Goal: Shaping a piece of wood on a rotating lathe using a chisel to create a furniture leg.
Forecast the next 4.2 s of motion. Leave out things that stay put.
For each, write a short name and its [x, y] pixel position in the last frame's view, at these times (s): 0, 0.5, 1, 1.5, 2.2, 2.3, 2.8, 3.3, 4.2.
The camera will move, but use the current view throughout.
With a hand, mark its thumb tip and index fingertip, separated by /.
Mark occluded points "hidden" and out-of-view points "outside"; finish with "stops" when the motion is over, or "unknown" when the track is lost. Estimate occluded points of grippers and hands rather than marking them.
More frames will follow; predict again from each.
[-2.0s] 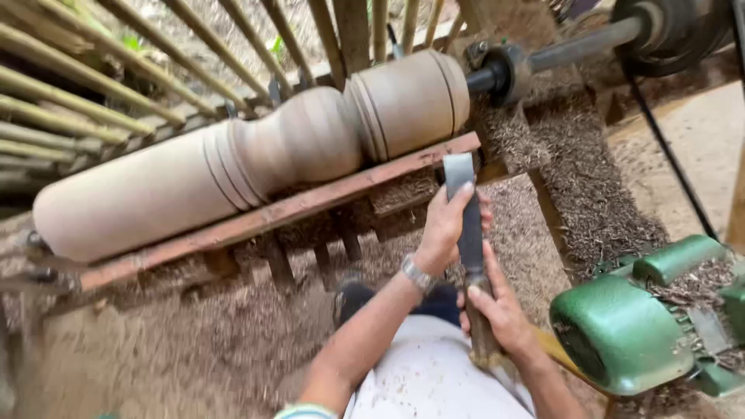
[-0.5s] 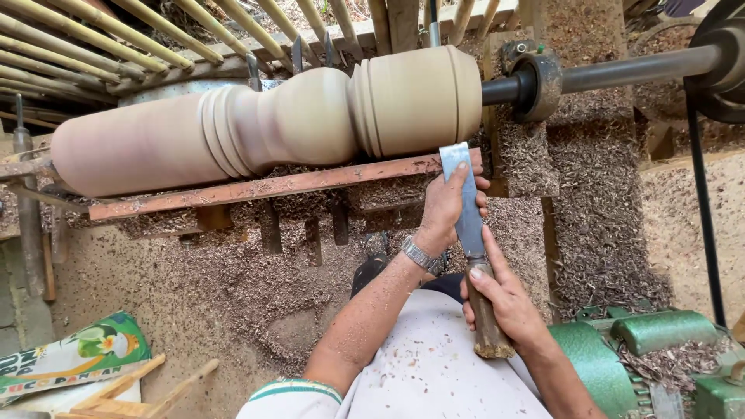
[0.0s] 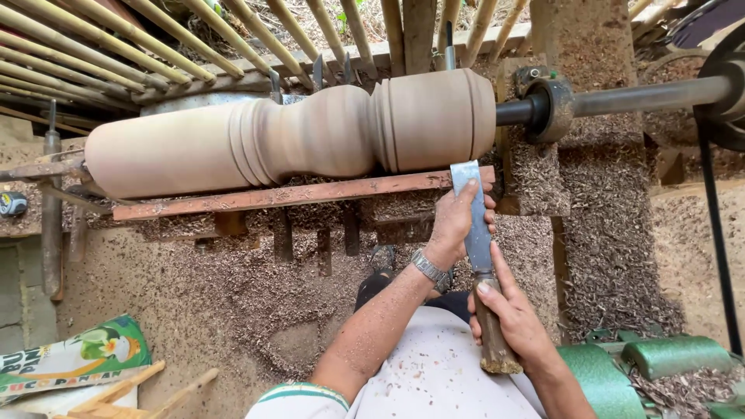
flat chisel with wooden handle: [481, 264] [474, 265] [472, 268] [466, 269] [458, 272] [456, 273] [451, 272] [446, 274] [434, 274]
left hand: [472, 182]/[487, 189] [467, 183]/[482, 190] [466, 186]/[481, 193] [459, 188]/[474, 194] [452, 189]/[467, 196] [451, 190]/[467, 196] [446, 191]/[461, 198] [442, 193]/[456, 199] [430, 193]/[446, 198]
right hand: [482, 288]/[496, 247] [475, 290]/[489, 248] [474, 292]/[488, 249] [467, 292]/[482, 251] [457, 292]/[474, 250] [456, 294]/[473, 251] [450, 296]/[469, 255] [445, 298]/[463, 256] [433, 296]/[452, 254]

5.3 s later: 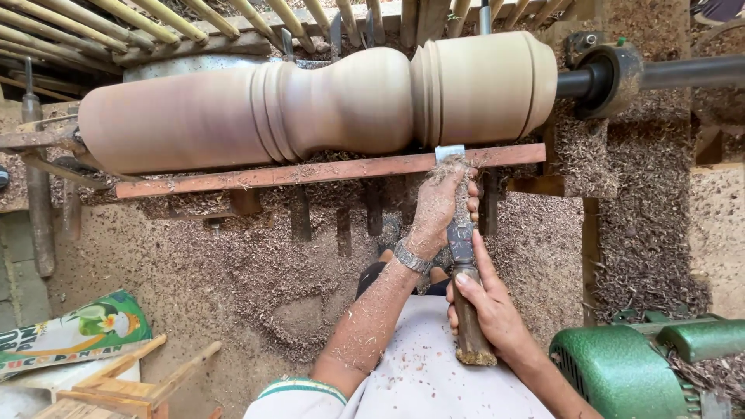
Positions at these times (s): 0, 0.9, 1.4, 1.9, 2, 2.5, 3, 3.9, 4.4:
flat chisel with wooden handle: [462, 253] [453, 255] [453, 254] [455, 253] [456, 253] [455, 253] [454, 253] [481, 259] [483, 249]
left hand: [459, 168]/[474, 173] [452, 171]/[466, 175] [453, 169]/[467, 174] [456, 169]/[469, 176] [455, 169]/[470, 175] [454, 170]/[469, 176] [453, 169]/[467, 176] [478, 172]/[490, 178] [478, 162]/[491, 168]
right hand: [461, 277]/[479, 231] [452, 280]/[469, 233] [452, 281]/[469, 235] [453, 278]/[472, 232] [455, 278]/[472, 234] [453, 280]/[472, 235] [451, 280]/[469, 236] [481, 291]/[497, 242] [487, 275]/[498, 230]

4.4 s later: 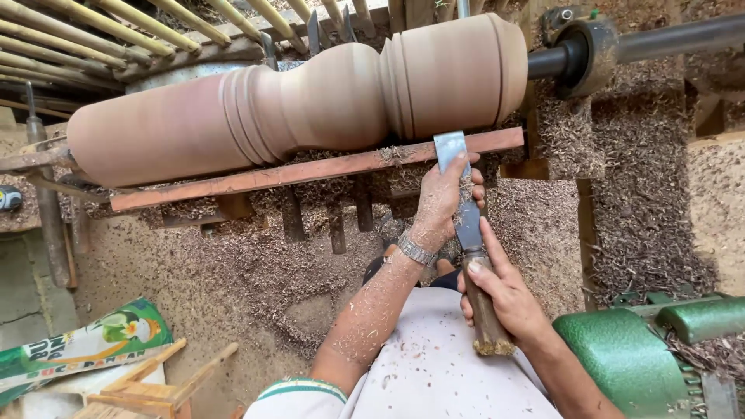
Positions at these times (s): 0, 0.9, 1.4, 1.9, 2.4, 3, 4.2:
flat chisel with wooden handle: [470, 241] [472, 243] [469, 244] [465, 246] [461, 246] [457, 248] [452, 247]
left hand: [461, 155]/[475, 159] [466, 155]/[480, 162] [464, 158]/[475, 164] [458, 164]/[469, 166] [457, 161]/[469, 165] [452, 163]/[465, 168] [446, 164]/[455, 170]
right hand: [474, 267]/[485, 222] [473, 270]/[487, 224] [470, 271]/[484, 225] [466, 271]/[479, 224] [462, 271]/[476, 226] [457, 274]/[471, 228] [452, 274]/[465, 229]

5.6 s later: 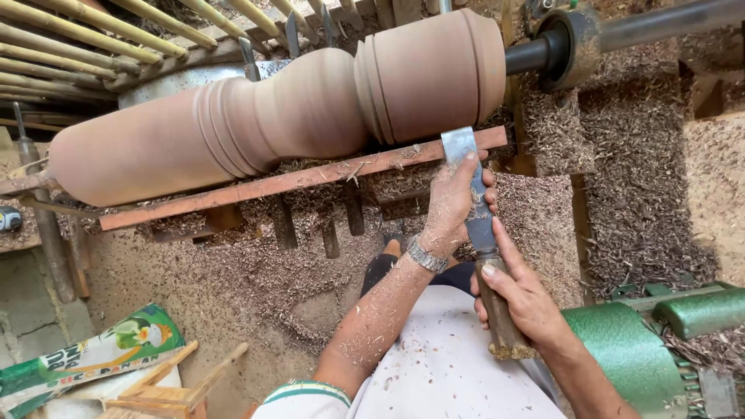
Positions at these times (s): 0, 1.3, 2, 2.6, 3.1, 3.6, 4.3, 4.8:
flat chisel with wooden handle: [483, 242] [470, 243] [474, 244] [476, 243] [477, 246] [496, 241] [501, 240] [503, 239]
left hand: [473, 155]/[485, 157] [463, 158]/[474, 159] [468, 159]/[480, 158] [467, 155]/[478, 156] [463, 159]/[478, 164] [484, 152]/[498, 156] [488, 151]/[501, 155] [493, 149]/[505, 153]
right hand: [487, 268]/[498, 220] [473, 272]/[484, 225] [479, 270]/[489, 223] [481, 269]/[491, 222] [482, 282]/[492, 228] [502, 269]/[509, 220] [508, 268]/[514, 219] [512, 266]/[516, 219]

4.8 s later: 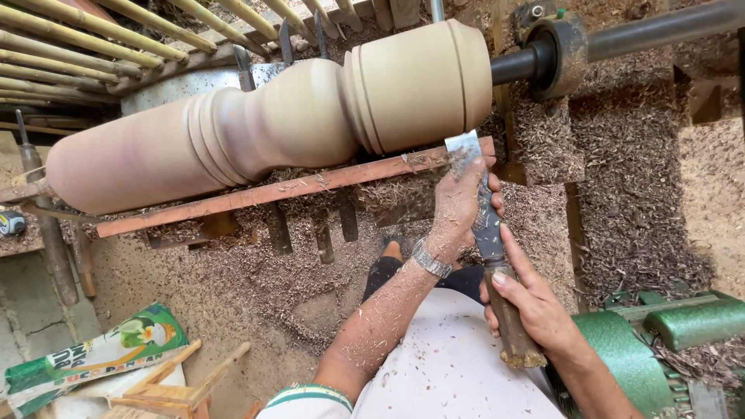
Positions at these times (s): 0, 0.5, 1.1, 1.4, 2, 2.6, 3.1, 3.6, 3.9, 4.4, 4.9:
flat chisel with wooden handle: [490, 249] [491, 241] [482, 241] [478, 246] [470, 248] [463, 250] [459, 250] [456, 254] [449, 255] [443, 265] [453, 258]
left hand: [480, 160]/[492, 163] [479, 151]/[490, 154] [468, 154]/[478, 159] [465, 157]/[477, 161] [457, 160]/[471, 164] [455, 167]/[466, 165] [452, 166]/[464, 167] [447, 169]/[459, 168] [441, 171]/[454, 172] [429, 183]/[445, 185] [442, 172]/[457, 173]
right hand: [498, 278]/[504, 229] [493, 264]/[502, 216] [486, 264]/[496, 216] [482, 270]/[492, 221] [472, 273]/[483, 224] [466, 277]/[476, 227] [462, 277]/[475, 227] [456, 280]/[469, 231] [451, 282]/[465, 233] [444, 299]/[457, 244] [452, 285]/[467, 236]

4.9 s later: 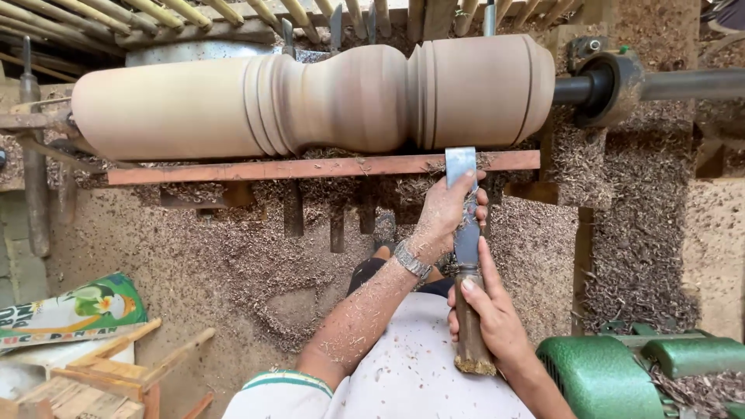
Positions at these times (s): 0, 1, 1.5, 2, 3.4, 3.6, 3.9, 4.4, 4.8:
flat chisel with wooden handle: [467, 258] [466, 261] [457, 261] [451, 260] [439, 259] stops
left hand: [470, 173]/[482, 177] [470, 176]/[482, 179] [463, 176]/[474, 179] [457, 175]/[469, 180] [445, 176]/[457, 180] stops
right hand: [466, 284]/[484, 239] [466, 285]/[483, 240] [458, 287]/[474, 241] [451, 286]/[469, 240] [437, 283]/[456, 238] stops

